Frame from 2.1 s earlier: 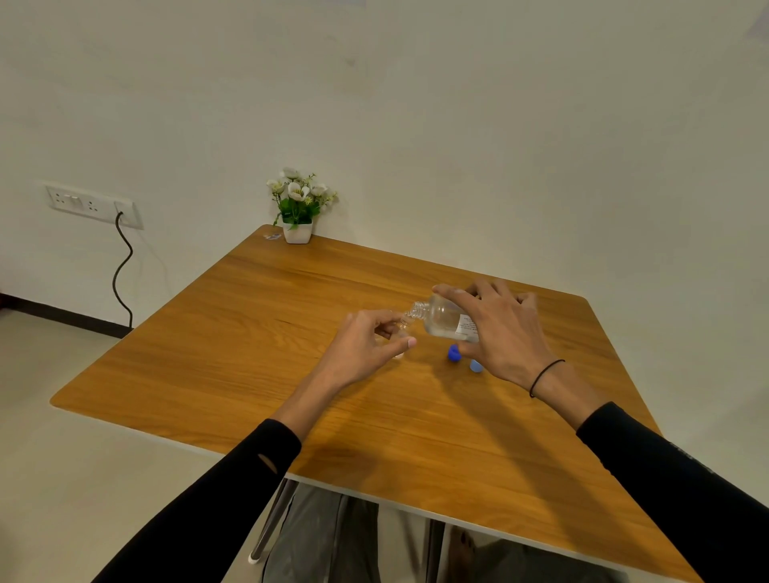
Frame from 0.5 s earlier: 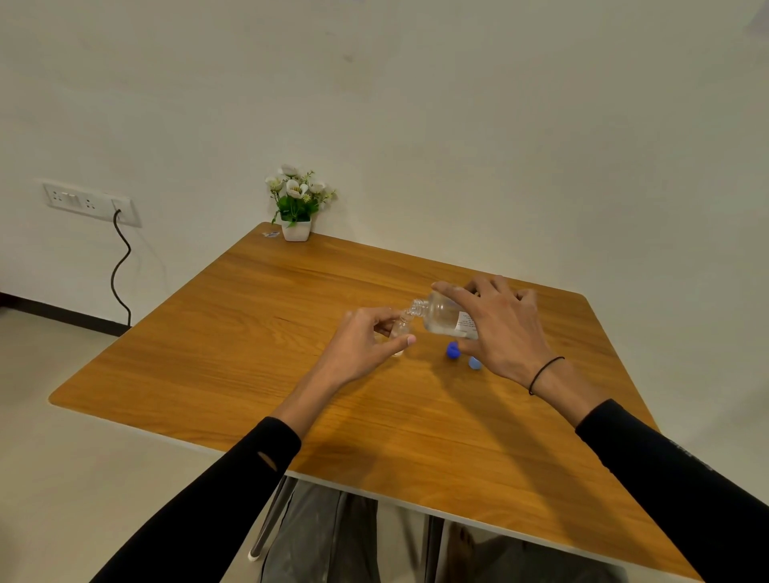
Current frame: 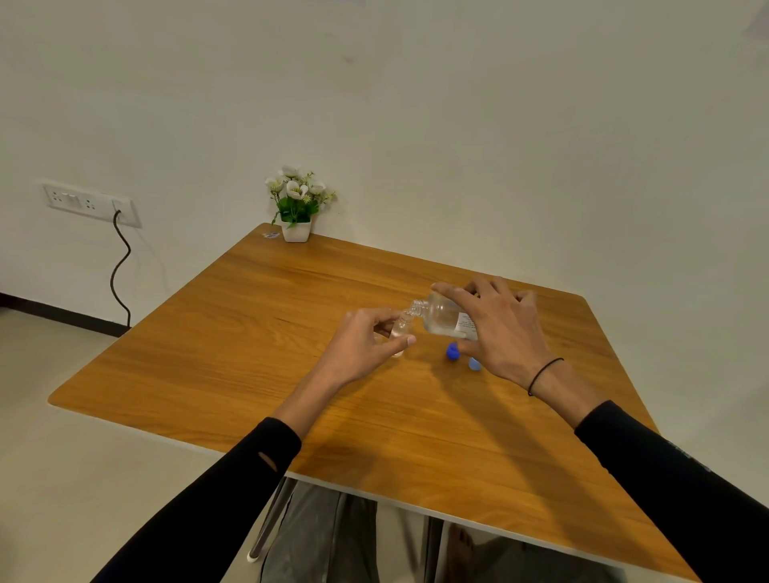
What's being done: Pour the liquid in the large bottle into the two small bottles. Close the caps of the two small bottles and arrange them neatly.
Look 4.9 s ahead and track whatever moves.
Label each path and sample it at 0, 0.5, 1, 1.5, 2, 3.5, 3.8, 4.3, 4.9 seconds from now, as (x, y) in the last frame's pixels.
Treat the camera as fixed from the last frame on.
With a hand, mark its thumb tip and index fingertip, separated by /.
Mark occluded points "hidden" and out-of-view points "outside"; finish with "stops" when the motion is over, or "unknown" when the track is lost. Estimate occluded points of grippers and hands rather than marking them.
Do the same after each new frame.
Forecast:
large clear bottle with label: (451, 317) (450, 320) (438, 316) (418, 302) stops
small clear bottle: (400, 334) (400, 331) (386, 315) (396, 362) (410, 374) (438, 375) (437, 374) (449, 378) (529, 371)
light blue cap: (475, 364) (475, 364) (475, 364) (475, 364) hidden (445, 357) (446, 357) (458, 361) (541, 352)
left hand: (413, 337)/(405, 310) (412, 334)/(406, 306) (400, 317)/(395, 296) (406, 370)/(403, 349) (418, 385)/(416, 362) (446, 386)/(448, 371) (446, 385)/(446, 372) (456, 386)/(456, 371) (521, 382)/(510, 342)
right hand: (453, 341)/(443, 280) (450, 339)/(445, 280) (416, 334)/(445, 282) (397, 308)/(433, 280) (437, 315)/(452, 301) (435, 371)/(445, 341) (435, 365)/(450, 349) (464, 367)/(459, 362) (532, 357)/(537, 344)

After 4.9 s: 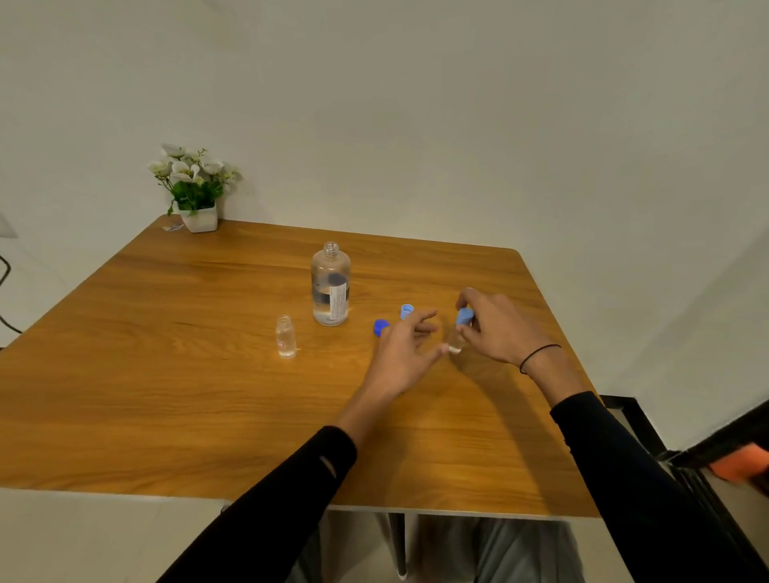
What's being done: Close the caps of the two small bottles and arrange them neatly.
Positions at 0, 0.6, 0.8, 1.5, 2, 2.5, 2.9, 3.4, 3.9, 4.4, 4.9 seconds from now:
small clear bottle: (457, 338) (458, 334) (458, 334) (458, 334) (458, 334) (458, 334) (458, 334) (460, 337) (466, 325) (486, 245) (482, 238)
small clear bottle: (286, 337) (286, 337) (286, 337) (286, 338) (286, 341) (286, 341) (289, 344) (390, 354) (436, 317) (463, 240) (468, 233)
light blue cap: (465, 316) (464, 317) (464, 317) (464, 317) (464, 317) (464, 317) (464, 317) (466, 316) (474, 305) (494, 231) (487, 222)
light blue cap: (407, 310) (366, 311) (350, 312) (283, 314) (282, 320) (282, 318) (284, 324) (392, 331) (440, 295) (467, 224) (473, 219)
left hand: (448, 351)/(434, 311) (305, 345)/(295, 340) (283, 346)/(267, 337) (294, 343)/(287, 325) (297, 348)/(290, 337) (296, 350)/(288, 343) (299, 348)/(295, 339) (395, 358)/(393, 345) (441, 318)/(437, 304) (467, 241)/(462, 232) (470, 244)/(454, 233)
right hand: (457, 323)/(461, 308) (396, 320)/(387, 300) (398, 318)/(393, 306) (288, 317)/(276, 311) (276, 341)/(275, 305) (271, 327)/(298, 309) (281, 324)/(292, 315) (441, 339)/(463, 332) (458, 320)/(471, 318) (485, 241)/(492, 239) (480, 244)/(493, 234)

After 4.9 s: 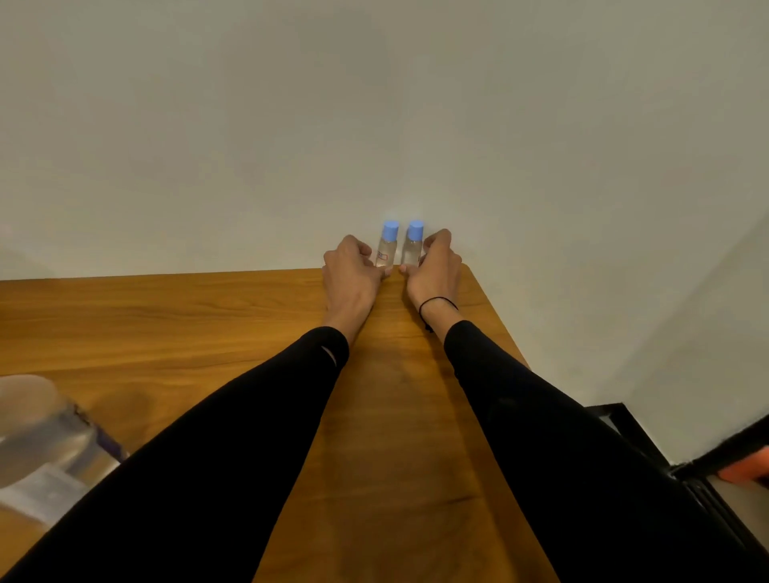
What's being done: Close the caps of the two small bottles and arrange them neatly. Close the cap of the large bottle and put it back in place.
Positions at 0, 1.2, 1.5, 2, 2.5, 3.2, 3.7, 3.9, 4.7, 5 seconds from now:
large clear bottle with label: (50, 451) (50, 451) (50, 451) (31, 471) (39, 471) (30, 472) stops
small clear bottle: (411, 254) (394, 268) stops
small clear bottle: (386, 252) (360, 269) stops
dark blue cap: hidden (159, 535) (78, 417) outside outside outside outside outside outside outside
light blue cap: (415, 230) (399, 239) stops
light blue cap: (390, 230) (364, 239) stops
left hand: (394, 267)/(367, 253) outside outside (30, 460)/outside (37, 462)/outside (24, 471)/outside (27, 465)/outside (24, 466)/outside (20, 472)/outside (22, 470)/outside
right hand: (409, 264)/(426, 248) (151, 542)/(142, 524) (82, 413)/(54, 390) outside outside outside outside outside outside outside

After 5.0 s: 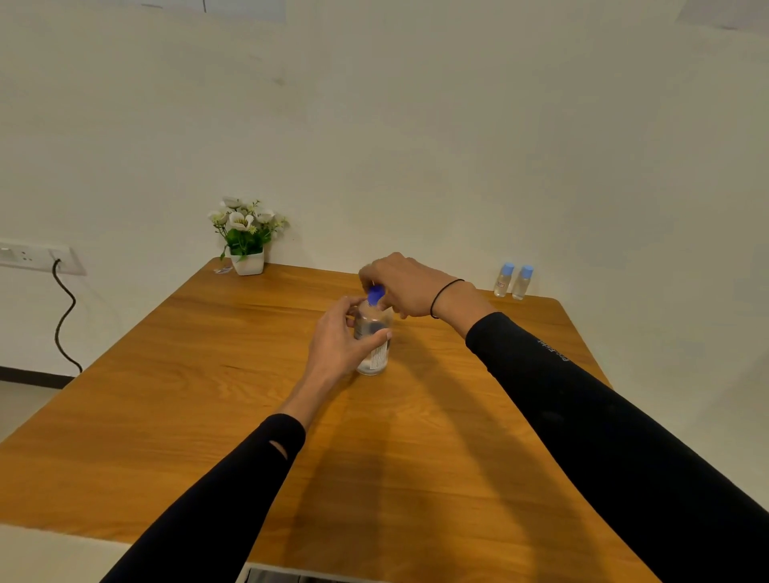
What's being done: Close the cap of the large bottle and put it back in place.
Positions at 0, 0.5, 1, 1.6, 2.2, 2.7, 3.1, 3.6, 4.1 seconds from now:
large clear bottle with label: (373, 338) (372, 338) (373, 338) (373, 338) (372, 338) (372, 338) (372, 338) (372, 337) (347, 313)
dark blue cap: (376, 293) (375, 293) (376, 295) (376, 292) (376, 301) (375, 293) (373, 296) (376, 293) (348, 275)
left hand: (391, 330)/(360, 296) (393, 330)/(361, 297) (394, 331)/(359, 297) (391, 330)/(361, 299) (392, 333)/(368, 298) (390, 331)/(361, 300) (391, 332)/(361, 299) (392, 342)/(362, 299) (357, 329)/(336, 297)
right hand: (378, 301)/(370, 288) (374, 299)/(376, 289) (382, 293)/(368, 286) (366, 294)/(358, 275) (365, 287)/(367, 271) (368, 297)/(361, 282) (372, 296)/(356, 279) (361, 292)/(380, 247) (342, 325)/(358, 304)

